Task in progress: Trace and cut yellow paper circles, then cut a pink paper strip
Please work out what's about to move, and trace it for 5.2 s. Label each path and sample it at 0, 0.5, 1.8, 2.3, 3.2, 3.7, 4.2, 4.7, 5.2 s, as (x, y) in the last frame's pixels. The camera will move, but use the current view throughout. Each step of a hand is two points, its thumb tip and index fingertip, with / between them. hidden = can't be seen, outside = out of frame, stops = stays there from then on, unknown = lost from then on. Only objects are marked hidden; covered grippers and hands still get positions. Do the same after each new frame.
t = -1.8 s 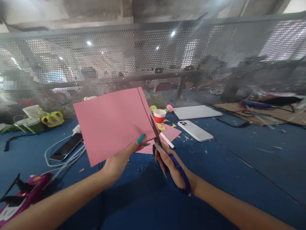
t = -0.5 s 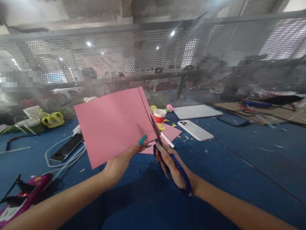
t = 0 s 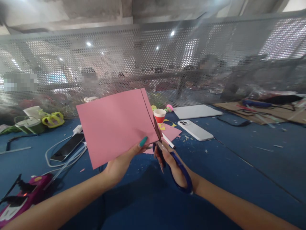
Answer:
left hand: (141, 140)/(144, 139) (141, 140)/(144, 138) (143, 140)/(146, 140) (145, 142)/(148, 139) (144, 143)/(148, 142) (146, 143)/(148, 142) stops

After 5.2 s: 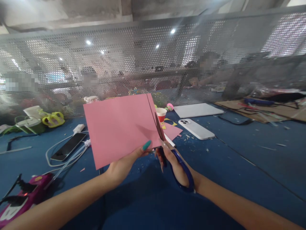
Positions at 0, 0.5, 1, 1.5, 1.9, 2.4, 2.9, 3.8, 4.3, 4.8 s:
pink paper sheet: (122, 129) (122, 129) (122, 130) (124, 130) (130, 131) (121, 121) (112, 114) (109, 116) (121, 124) (120, 126)
left hand: (147, 142)/(149, 143) (147, 143)/(149, 143) (148, 145)/(150, 146) (148, 146)/(151, 145) (143, 148)/(149, 145) (138, 138)/(141, 134) (128, 129)/(129, 120) (135, 132)/(136, 128) (140, 138)/(142, 135) (140, 141)/(140, 136)
right hand: (161, 143)/(159, 154) (161, 144)/(160, 157) (163, 145)/(160, 157) (162, 144)/(161, 156) (162, 143)/(162, 156) (149, 150)/(152, 152) (153, 152)/(154, 154) (153, 154)/(154, 160) (155, 150)/(156, 156) (157, 149)/(157, 158)

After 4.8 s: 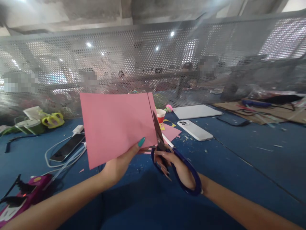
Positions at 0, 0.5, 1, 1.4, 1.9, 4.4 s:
pink paper sheet: (119, 127) (123, 125) (123, 134) (121, 137) (121, 137) (126, 137)
blue-handled scissors: (167, 154) (168, 149) (172, 155) (173, 156) (172, 155) (174, 157)
left hand: (139, 142)/(139, 136) (144, 140)/(146, 143) (150, 146)/(153, 153) (150, 148)/(157, 158) (152, 150)/(155, 165) (153, 152)/(159, 174)
right hand: (156, 150)/(156, 159) (155, 151)/(156, 154) (157, 149)/(161, 154) stops

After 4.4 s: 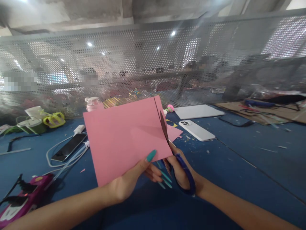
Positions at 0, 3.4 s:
pink paper sheet: (127, 137) (135, 154)
left hand: (155, 153)/(161, 175) (162, 164)/(168, 193)
right hand: (162, 150)/(161, 155) (172, 149)/(156, 143)

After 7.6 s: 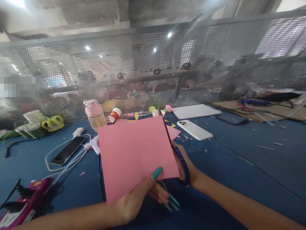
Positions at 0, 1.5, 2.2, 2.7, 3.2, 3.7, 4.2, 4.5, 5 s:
pink paper sheet: (137, 155) (137, 136) (137, 141) stops
blue-handled scissors: hidden (176, 139) (184, 151) stops
pink paper strip: hidden hidden (154, 144) (149, 137) (143, 151) (165, 133) (145, 148) (145, 153) (147, 155)
left hand: (158, 169)/(168, 196) (163, 144)/(158, 140) (154, 152)/(151, 159) (151, 154)/(144, 152) (148, 149)/(143, 155) (136, 139)/(138, 141) (141, 141)/(141, 152) (140, 141)/(140, 150) (148, 149)/(147, 159)

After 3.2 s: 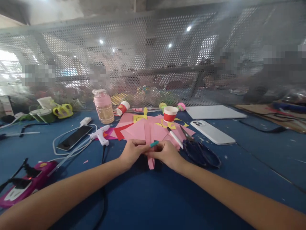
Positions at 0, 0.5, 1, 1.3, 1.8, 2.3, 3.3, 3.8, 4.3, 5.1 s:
pink paper strip: (149, 146) (177, 129) (152, 143) (152, 149) (154, 151) (155, 151) (153, 140) (153, 141) (153, 140) (155, 141)
left hand: (156, 145)/(150, 151) (143, 133)/(145, 135) (149, 134)/(148, 146) (147, 135)/(147, 144) (156, 144)/(153, 155) (162, 153)/(156, 159) (151, 139)/(147, 132) (151, 139)/(152, 134) (151, 140)/(151, 138) (153, 144)/(155, 145)
right hand: (143, 155)/(149, 155) (164, 129)/(163, 134) (159, 132)/(161, 137) (159, 134)/(156, 137) (156, 144)/(155, 146) (155, 145)/(162, 149) (159, 140)/(160, 144) (156, 143)/(158, 144) (159, 140)/(159, 141) (159, 140)/(166, 140)

